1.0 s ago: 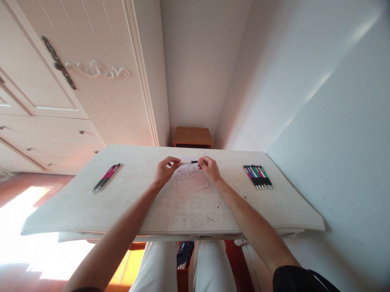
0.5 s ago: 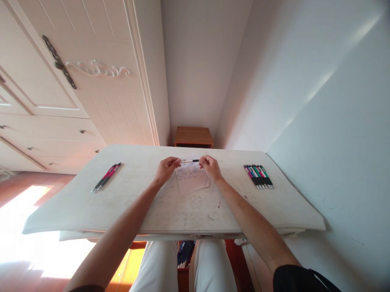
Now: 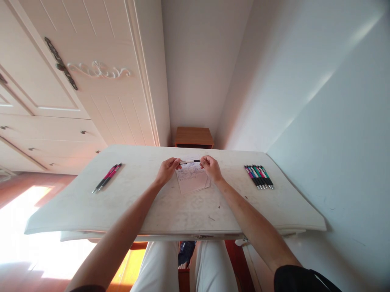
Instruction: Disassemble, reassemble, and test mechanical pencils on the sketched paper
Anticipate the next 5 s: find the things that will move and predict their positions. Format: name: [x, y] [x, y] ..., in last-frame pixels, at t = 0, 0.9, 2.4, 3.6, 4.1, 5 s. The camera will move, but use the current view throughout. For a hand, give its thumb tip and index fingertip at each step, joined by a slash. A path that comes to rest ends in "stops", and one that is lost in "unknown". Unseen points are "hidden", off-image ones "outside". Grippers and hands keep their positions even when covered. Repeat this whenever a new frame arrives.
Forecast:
left hand: [181, 159]/[182, 163] [182, 160]/[184, 165] [183, 161]/[184, 164] [184, 164]/[183, 162] [182, 163]/[182, 161] [176, 157]/[175, 156]
right hand: [201, 159]/[201, 162] [201, 158]/[202, 163] [203, 158]/[203, 162] [203, 162]/[203, 165] [201, 159]/[201, 168] [211, 172]/[213, 169]

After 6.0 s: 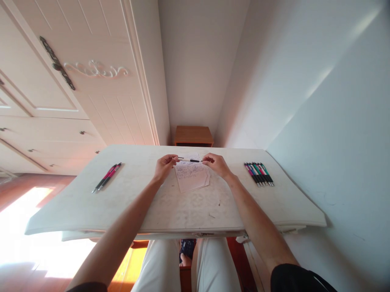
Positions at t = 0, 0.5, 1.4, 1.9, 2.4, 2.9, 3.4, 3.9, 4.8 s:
right hand: [203, 162]/[203, 162] [202, 163]/[202, 161] [203, 155]/[203, 161] stops

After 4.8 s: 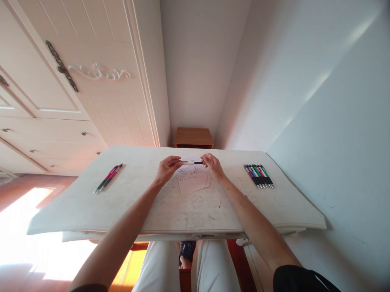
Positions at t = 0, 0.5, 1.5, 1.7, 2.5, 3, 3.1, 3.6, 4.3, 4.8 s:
white mechanical pencil with black grip: [191, 163] [191, 170] [205, 162] [208, 162] [205, 164] stops
left hand: [183, 163]/[181, 159] [183, 162]/[183, 161] [185, 164]/[185, 165] stops
right hand: [204, 155]/[201, 160] [192, 175]/[186, 171] [206, 163]/[203, 153] [213, 151]/[209, 158] [208, 152]/[206, 156] [210, 153]/[205, 158] [210, 154]/[205, 158] [210, 152]/[202, 156] [214, 152]/[205, 152] [212, 152]/[203, 152]

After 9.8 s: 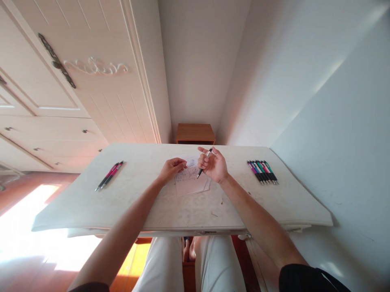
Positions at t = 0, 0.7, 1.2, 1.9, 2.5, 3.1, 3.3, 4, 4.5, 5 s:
right hand: [211, 147]/[202, 148] [213, 147]/[204, 147] [212, 147]/[204, 147] [216, 149]/[209, 143] [215, 147]/[205, 146] [215, 149]/[208, 147] stops

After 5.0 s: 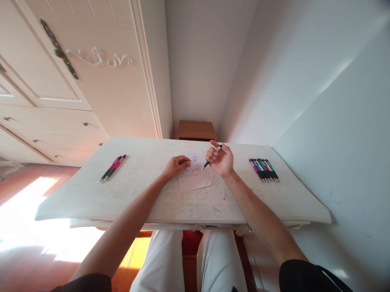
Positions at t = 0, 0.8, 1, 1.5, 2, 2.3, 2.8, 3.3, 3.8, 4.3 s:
white mechanical pencil with black grip: [212, 157] [205, 162] [205, 164] [205, 163] [210, 158] [212, 157] [212, 157] [213, 156] stops
right hand: [221, 144]/[214, 141] [211, 146]/[202, 147] [209, 149]/[202, 148] [210, 147]/[203, 148] [218, 144]/[211, 144] [221, 143]/[216, 143] [221, 144]/[217, 142] [225, 140]/[214, 143] [225, 141]/[218, 142] [217, 145]/[217, 142]

